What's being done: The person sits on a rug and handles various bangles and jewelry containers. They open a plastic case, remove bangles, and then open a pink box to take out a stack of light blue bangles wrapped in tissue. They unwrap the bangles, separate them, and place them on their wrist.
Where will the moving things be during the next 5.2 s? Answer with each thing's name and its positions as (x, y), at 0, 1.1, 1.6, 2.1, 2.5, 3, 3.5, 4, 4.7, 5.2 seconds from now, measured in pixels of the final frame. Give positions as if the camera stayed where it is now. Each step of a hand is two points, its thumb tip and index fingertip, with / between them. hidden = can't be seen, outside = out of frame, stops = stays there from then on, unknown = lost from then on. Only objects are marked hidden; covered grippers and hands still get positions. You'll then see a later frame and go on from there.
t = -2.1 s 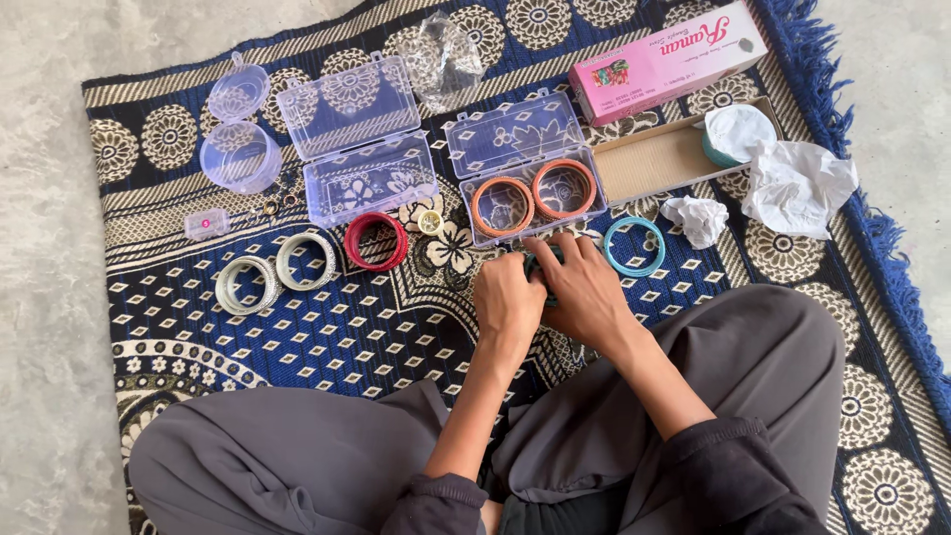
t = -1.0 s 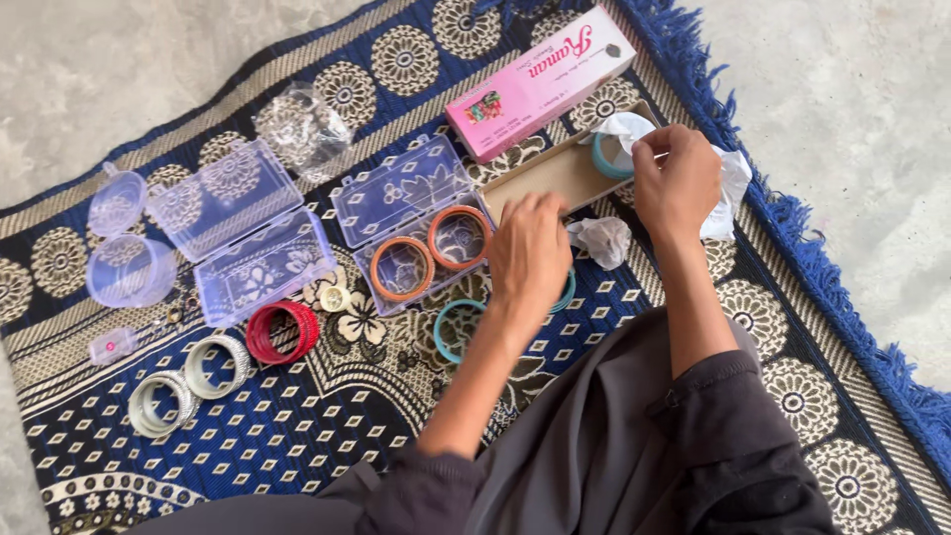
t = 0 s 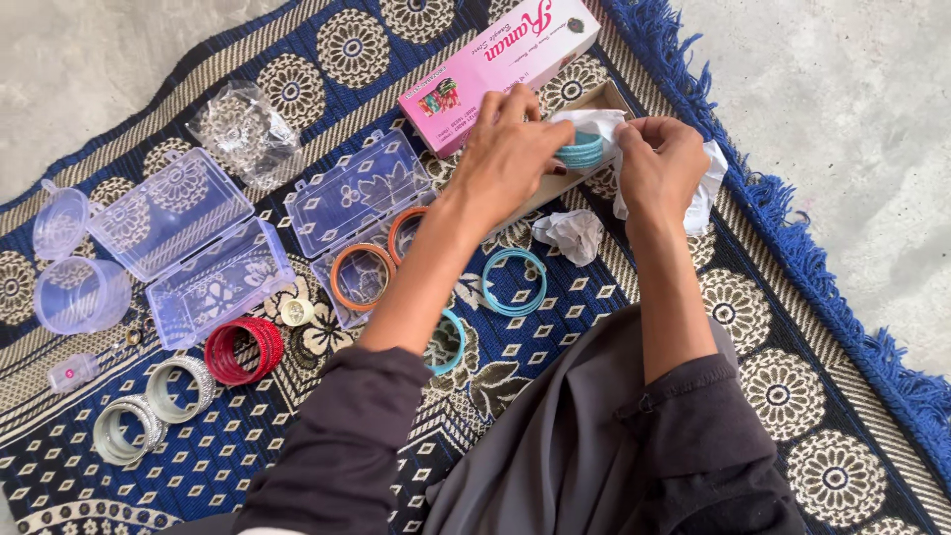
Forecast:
white tissue wrapper: (597, 126) (607, 100) (594, 95) stops
thick stack of light blue bangles: (581, 150) (518, 273) (495, 260) (483, 291) (483, 288) (498, 284) (493, 283) (489, 287) (491, 290) (504, 279)
stack of light blue bangles: (441, 342) (441, 342) (441, 342) (441, 342) (441, 342) (441, 342) (435, 322) (437, 318) (428, 327) (428, 332)
thin stack of light blue bangles: (514, 281) (521, 279) (516, 258) hidden hidden hidden hidden hidden hidden hidden
left hand: (544, 150)/(565, 136) (509, 305)/(516, 291) (508, 267)/(521, 266) (512, 294)/(521, 256) (497, 286)/(511, 262) (461, 299)/(449, 264) (440, 353)/(448, 346) (443, 347)/(455, 341) (461, 358)/(435, 322) (410, 320)/(390, 295)
right hand: (625, 129)/(631, 132) (643, 138)/(640, 135) (538, 243)/(530, 170) (492, 351)/(455, 250) (488, 347)/(458, 255) (499, 324)/(470, 251) (499, 326)/(470, 259) (495, 326)/(463, 258) (497, 329)/(476, 252) (443, 374)/(396, 296)

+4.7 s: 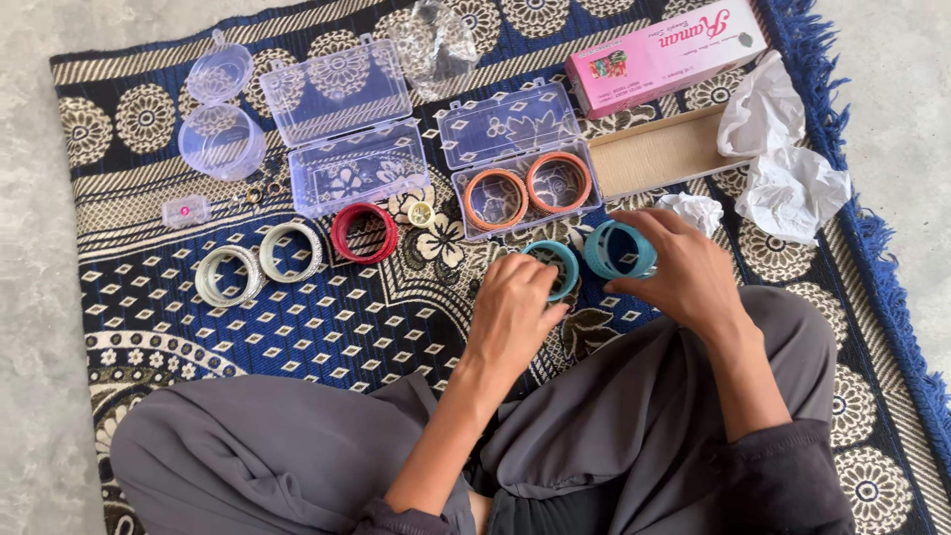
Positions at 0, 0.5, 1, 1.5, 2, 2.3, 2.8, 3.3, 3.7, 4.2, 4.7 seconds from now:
thick stack of light blue bangles: (620, 251) (638, 243) (623, 246) (624, 247) (608, 235) stops
stack of light blue bangles: (548, 269) (548, 273) (554, 268) (551, 265) (547, 253) (544, 246) (556, 245) stops
left hand: (563, 309)/(551, 269) (529, 260)/(509, 236) (522, 248)/(528, 257) (570, 304)/(558, 278) (559, 277)/(550, 270) (571, 269)/(573, 250) (585, 267)/(582, 245) (590, 277)/(588, 257) stops
right hand: (609, 289)/(615, 214) (545, 316)/(530, 233) (630, 245)/(638, 208) (603, 287)/(621, 254) (604, 257)/(601, 259) (615, 253)/(601, 247) (601, 262)/(594, 253) (609, 262)/(596, 238) (610, 261)/(600, 233) (603, 269)/(597, 239) (603, 271)/(595, 241)

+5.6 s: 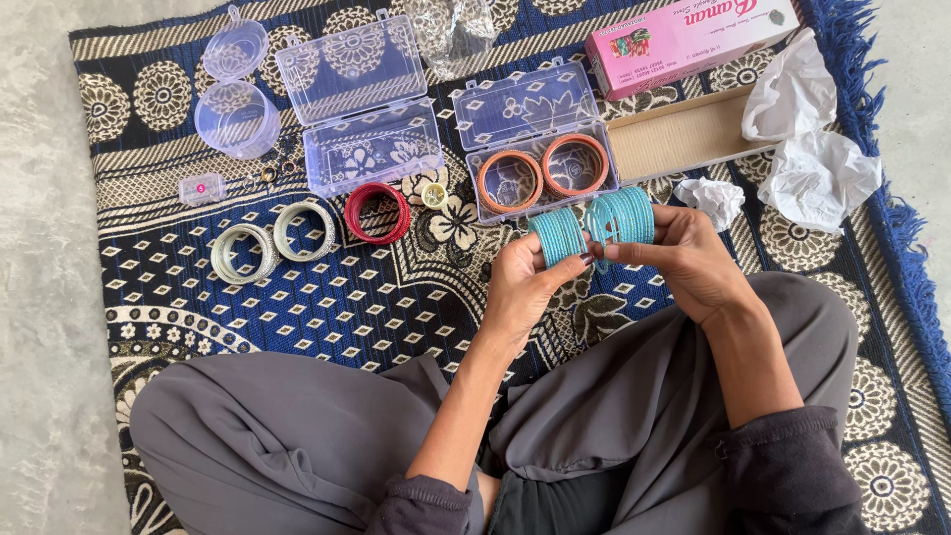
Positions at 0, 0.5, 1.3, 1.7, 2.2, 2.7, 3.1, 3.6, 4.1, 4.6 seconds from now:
left hand: (585, 260)/(587, 239) (553, 260)/(558, 263) (558, 262)/(574, 254) (559, 259)/(574, 255) (564, 258)/(576, 252) (566, 258)/(577, 249) (575, 262)/(580, 245) (567, 255)/(566, 245) (580, 252)/(570, 236) (578, 251)/(567, 234)

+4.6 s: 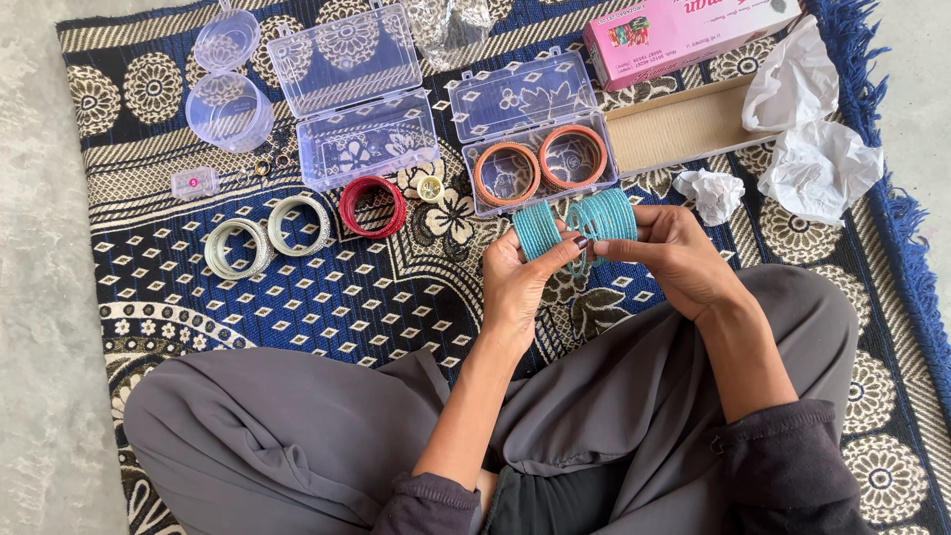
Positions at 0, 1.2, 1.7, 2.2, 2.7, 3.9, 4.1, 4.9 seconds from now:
thick stack of light blue bangles: (606, 218) (602, 224) (602, 223) (599, 227) (646, 214) (643, 208) (650, 208) (650, 217)
stack of light blue bangles: (538, 230) (532, 228) (532, 228) (538, 231) (518, 237) (535, 231) stops
stack of orange bangles: (507, 174) (507, 174) (507, 174) (507, 174) (507, 174) (515, 157) (512, 163) (494, 193)
left hand: (577, 245)/(565, 228) (570, 241)/(558, 223) (570, 243)/(558, 225) (580, 244)/(568, 229) (522, 260)/(529, 253) (548, 178)/(530, 173) (560, 170)/(537, 168) (503, 188)/(515, 186)
right hand: (600, 252)/(589, 229) (612, 235)/(593, 229) (617, 235)/(597, 233) (594, 260)/(582, 239) (632, 249)/(630, 236) (621, 211)/(631, 200) (626, 214)/(633, 198) (602, 221)/(614, 190)

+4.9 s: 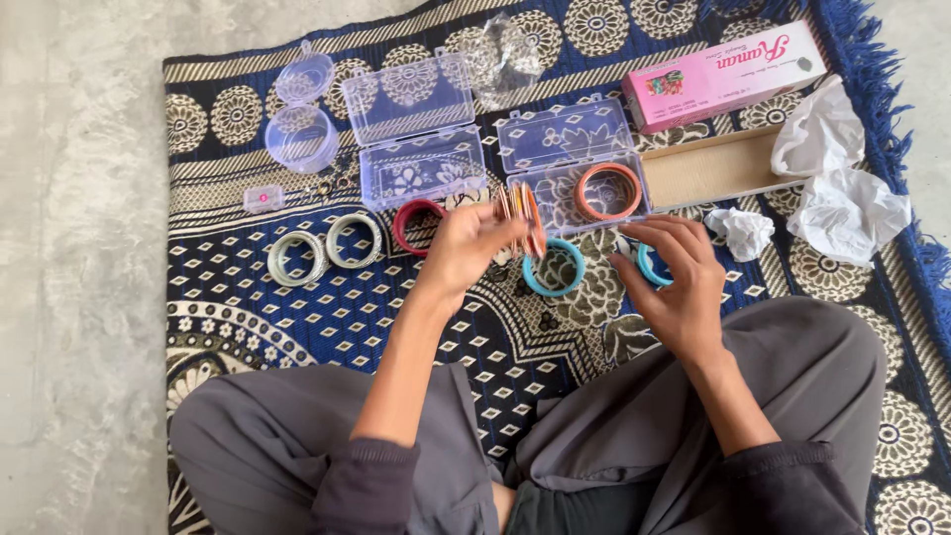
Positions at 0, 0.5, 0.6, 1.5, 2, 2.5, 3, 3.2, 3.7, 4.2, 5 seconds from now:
stack of orange bangles: (520, 221) (512, 306) (512, 307) (487, 338) (494, 337) (506, 344) stops
single orange bangle: hidden hidden hidden (473, 261) (475, 262) (478, 276) (513, 271) (520, 266) (515, 268) (505, 273) (503, 274)
left hand: (526, 219)/(537, 218) (528, 326)/(542, 308) (526, 329)/(542, 309) (475, 283)/(495, 275) (490, 287)/(492, 262) (501, 301)/(501, 273) (532, 299)/(535, 274) (541, 289)/(548, 278) (533, 291)/(542, 282) (526, 295)/(536, 282) (527, 296)/(536, 290)
right hand: (616, 256)/(628, 228) (519, 356)/(522, 267) (519, 356)/(523, 272) (498, 372)/(484, 306) (517, 332)/(515, 302) (552, 297)/(553, 285) (568, 286)/(578, 273) (556, 297)/(563, 283) (551, 306)/(552, 290) (550, 307)/(551, 292) (545, 312)/(542, 293)

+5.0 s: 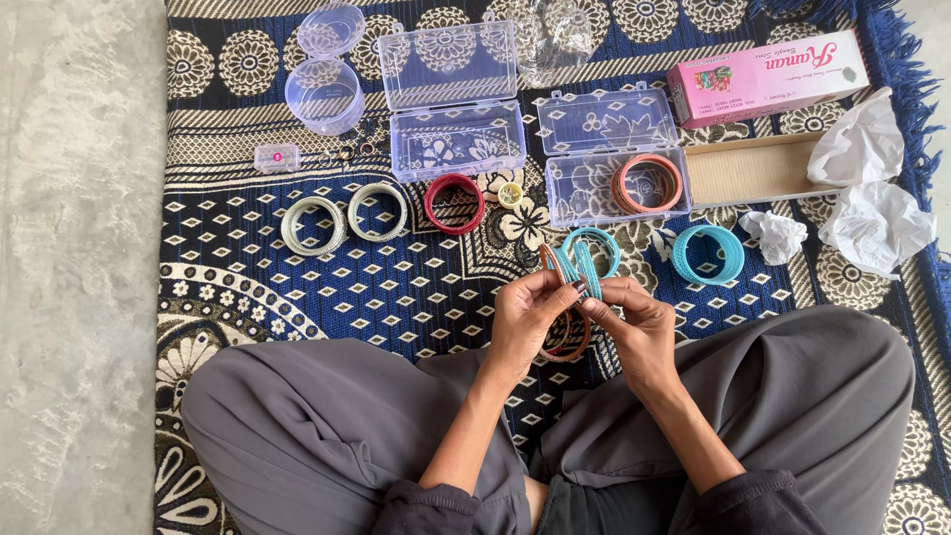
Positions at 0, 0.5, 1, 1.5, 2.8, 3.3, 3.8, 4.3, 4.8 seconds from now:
stack of orange bangles: (563, 333) (563, 333) (563, 333) (541, 324) (572, 282) (571, 295) (556, 312) stops
single orange bangle: (550, 266) (557, 268) (554, 268) (477, 250) (526, 281) (503, 273) (489, 268) stops
left hand: (575, 290)/(581, 284) (578, 292)/(580, 287) (576, 288)/(579, 286) (504, 259)/(507, 241) (563, 298)/(557, 273) (541, 288)/(532, 256) (526, 282)/(522, 256) stops
right hand: (586, 307)/(584, 288) (579, 311)/(580, 292) (584, 311)/(584, 294) (558, 347)/(557, 331) (578, 316)/(572, 303) (568, 330)/(569, 316) (548, 349)/(552, 337) (593, 293)/(599, 288) (597, 291)/(593, 273)

